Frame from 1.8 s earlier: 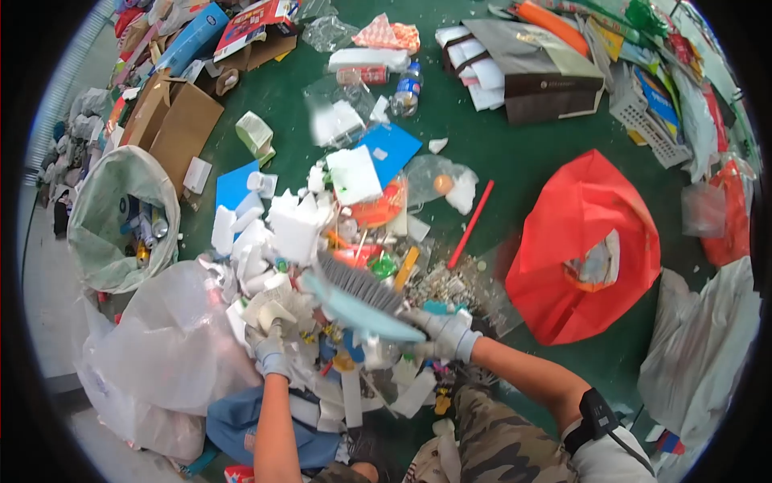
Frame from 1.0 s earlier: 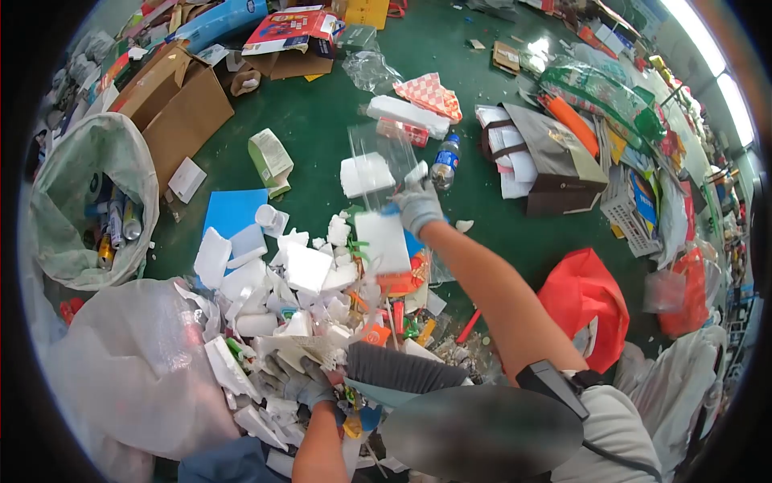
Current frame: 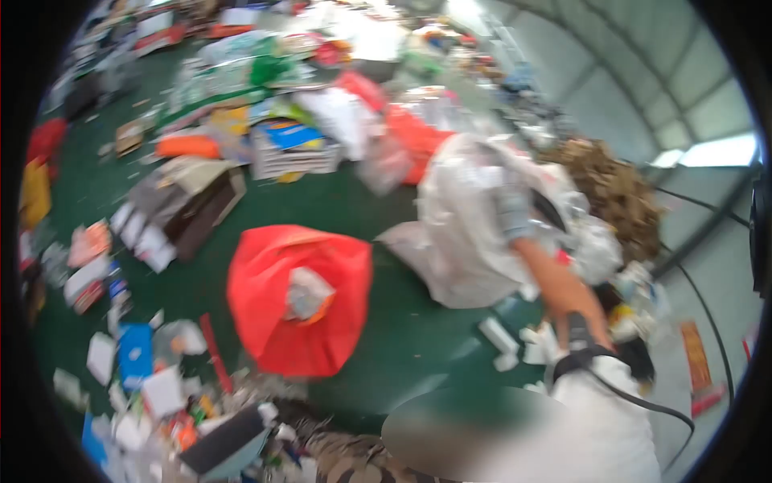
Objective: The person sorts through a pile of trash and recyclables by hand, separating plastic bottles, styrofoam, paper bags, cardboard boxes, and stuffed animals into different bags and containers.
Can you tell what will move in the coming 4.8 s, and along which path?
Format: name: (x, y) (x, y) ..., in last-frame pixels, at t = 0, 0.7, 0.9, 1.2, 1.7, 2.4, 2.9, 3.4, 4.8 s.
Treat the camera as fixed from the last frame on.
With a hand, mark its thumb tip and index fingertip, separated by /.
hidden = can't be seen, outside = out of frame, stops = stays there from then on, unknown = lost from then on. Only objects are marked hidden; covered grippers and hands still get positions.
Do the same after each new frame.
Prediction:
plastic bottle with blue label: (117, 291) (117, 291) (117, 291) (117, 291) (118, 284) (203, 385) stops
red drink can: (89, 297) (89, 297) (89, 297) (89, 297) (89, 297) (89, 297) (111, 352) (157, 418) (166, 467)
long styrofoam block: (84, 278) (84, 278) (84, 278) (84, 278) (84, 278) (76, 287) (97, 333) (145, 399) (199, 467)

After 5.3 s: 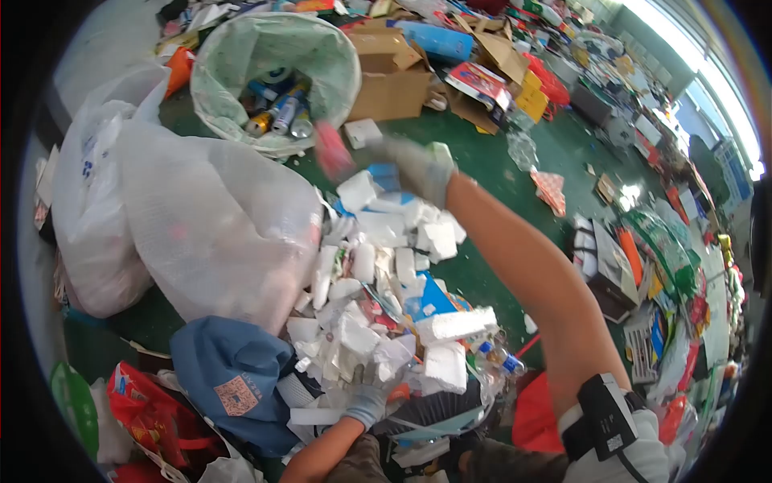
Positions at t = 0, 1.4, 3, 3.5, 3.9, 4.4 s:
plastic bottle with blue label: (501, 357) (458, 424) outside hidden outside hidden
red drink can: (333, 151) (278, 96) stops
left hand: (401, 401)/(398, 370) (399, 400)/(399, 369) outside/(384, 464) unknown
right hand: (378, 169)/(371, 177) (473, 439)/(457, 409) outside unknown

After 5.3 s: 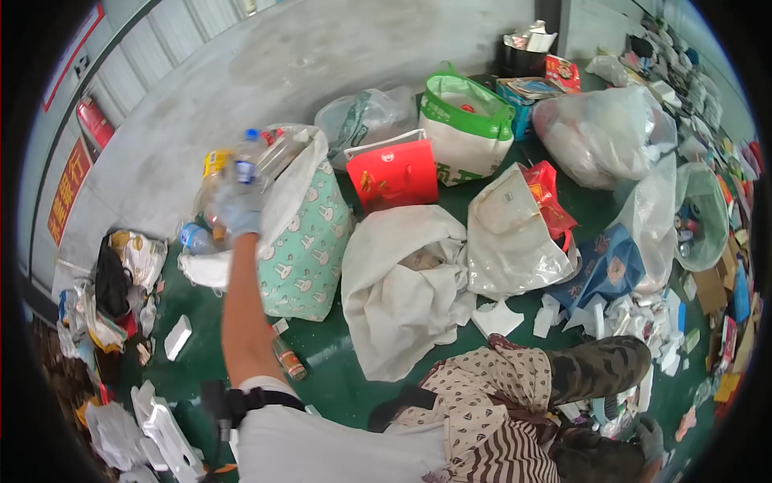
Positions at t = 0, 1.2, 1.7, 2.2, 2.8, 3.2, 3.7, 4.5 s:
light blue hand brush: hidden (582, 400) (617, 429) (628, 452) stops
blue booklet with barcode: (645, 364) (645, 364) (645, 364) (645, 364) (645, 364) (645, 364) (651, 370) (660, 381)
square styrofoam slab: (626, 385) (626, 385) (626, 385) (626, 384) (603, 397) (621, 398) (644, 367) (640, 394)
thin white foam strip: (635, 315) (635, 315) (635, 315) (635, 315) (605, 331) (607, 323) (603, 330) (629, 332)
left hand: (254, 177)/(231, 157) (621, 335)/(611, 320) (605, 319)/(604, 312) (629, 323)/(635, 313) (614, 319)/(613, 310) (621, 311)/(619, 299) (620, 315)/(616, 314) (649, 321)/(647, 319)
right hand: (640, 427)/(642, 420) (600, 395)/(619, 378) (644, 411)/(659, 395) (632, 387)/(650, 375) (615, 402)/(622, 400) (632, 397)/(639, 400) (649, 368)/(644, 372) (647, 391)/(651, 396)

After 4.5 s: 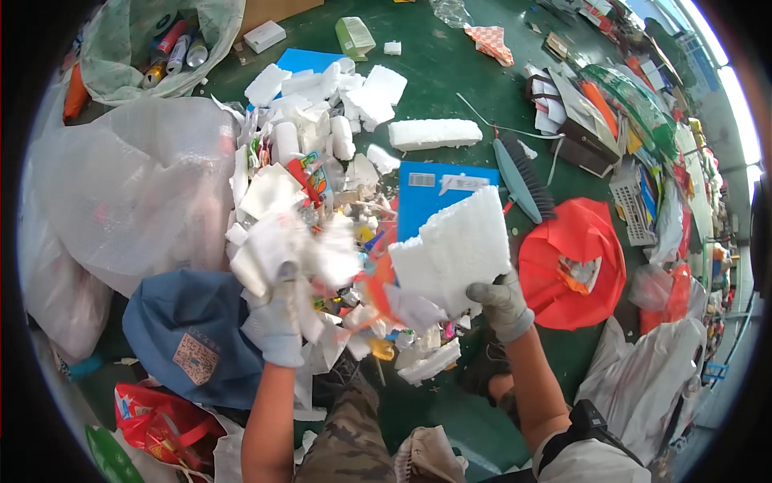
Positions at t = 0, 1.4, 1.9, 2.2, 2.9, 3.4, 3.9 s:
blue booklet with barcode: (440, 193) (410, 274) (584, 219) (646, 165) stops
square styrofoam slab: (454, 251) (397, 332) (397, 332) (397, 332) (425, 321) (556, 301) (562, 336)
thin white foam strip: (308, 316) hidden hidden hidden hidden (438, 225) (438, 225)
left hand: (282, 263)/(278, 251) (391, 278)/(341, 222) (398, 282)/(374, 247) (346, 323)/(303, 291) (387, 289)/(378, 273) (496, 266)/(493, 229) (561, 238)/(564, 229)
right hand: (466, 291)/(474, 240) (487, 301)/(513, 245) (641, 243)/(632, 232) (583, 231)/(570, 223) (441, 327)/(426, 306) (564, 306)/(554, 288) (568, 335)/(563, 332)

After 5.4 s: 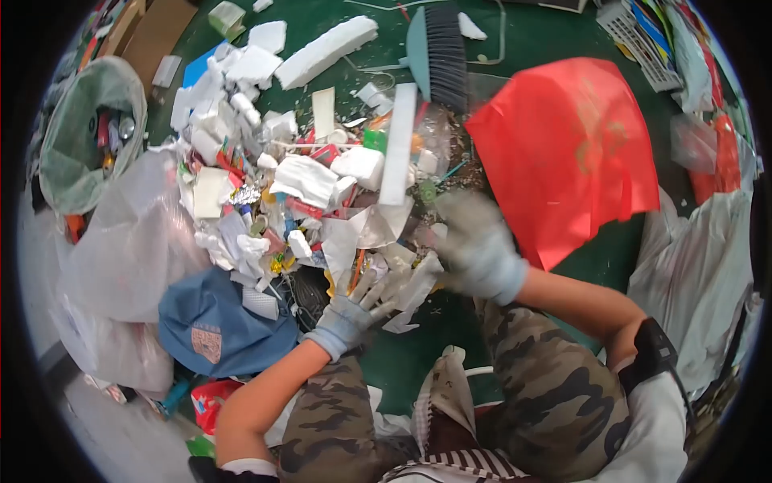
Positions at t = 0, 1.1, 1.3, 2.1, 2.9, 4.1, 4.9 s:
blue booklet: (199, 66) (199, 66) (199, 66) (199, 66) (199, 66) (220, 86) (217, 89)
bunch of paper and foam scraps: (332, 211) (284, 195) (286, 184) (318, 162) (345, 147) (356, 160) (356, 160)
left hand: (375, 332)/(396, 300) (242, 224)/(255, 217) (272, 234)/(257, 215) (196, 129)/(196, 130) (267, 157)/(274, 133) (226, 119)/(197, 135) (231, 118)/(206, 108)
right hand: (442, 271)/(425, 231) (369, 183)/(376, 134) (369, 201)/(371, 150) (404, 163)/(414, 107) (423, 188)/(421, 145) (434, 202)/(441, 163) (432, 189)/(440, 155)

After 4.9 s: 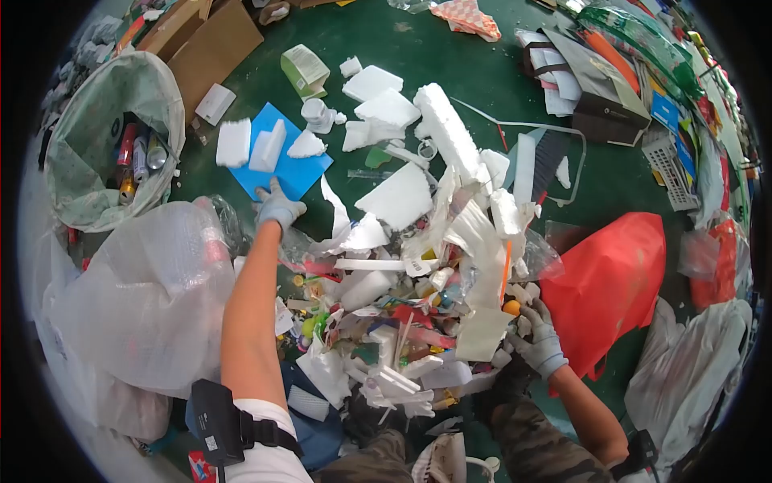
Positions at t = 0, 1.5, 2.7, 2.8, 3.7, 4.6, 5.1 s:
long styrofoam block: (448, 133) (448, 133) (448, 133) (442, 139) (390, 205) (389, 205) (420, 198)
blue booklet: (280, 157) (577, 218) (673, 88) stops
flat styrofoam piece: (397, 197) (397, 197) (397, 197) (397, 197) (330, 167) (363, 129) (368, 188)
bunch of paper and foam scraps: (428, 278) (428, 278) (433, 241) (427, 227) (399, 295) (399, 295) (440, 293)
left hand: (297, 204)/(266, 179) (298, 354)/(293, 334) (310, 320)/(273, 294) (300, 325)/(265, 302) (341, 186)/(311, 170) (351, 161)/(333, 120) (360, 219)/(339, 187)
right hand: (513, 337)/(524, 308) (650, 252)/(633, 237) (444, 172)/(439, 153) (433, 147)/(437, 123) (409, 250)/(415, 199) (421, 248)/(414, 200) (444, 235)/(439, 215)

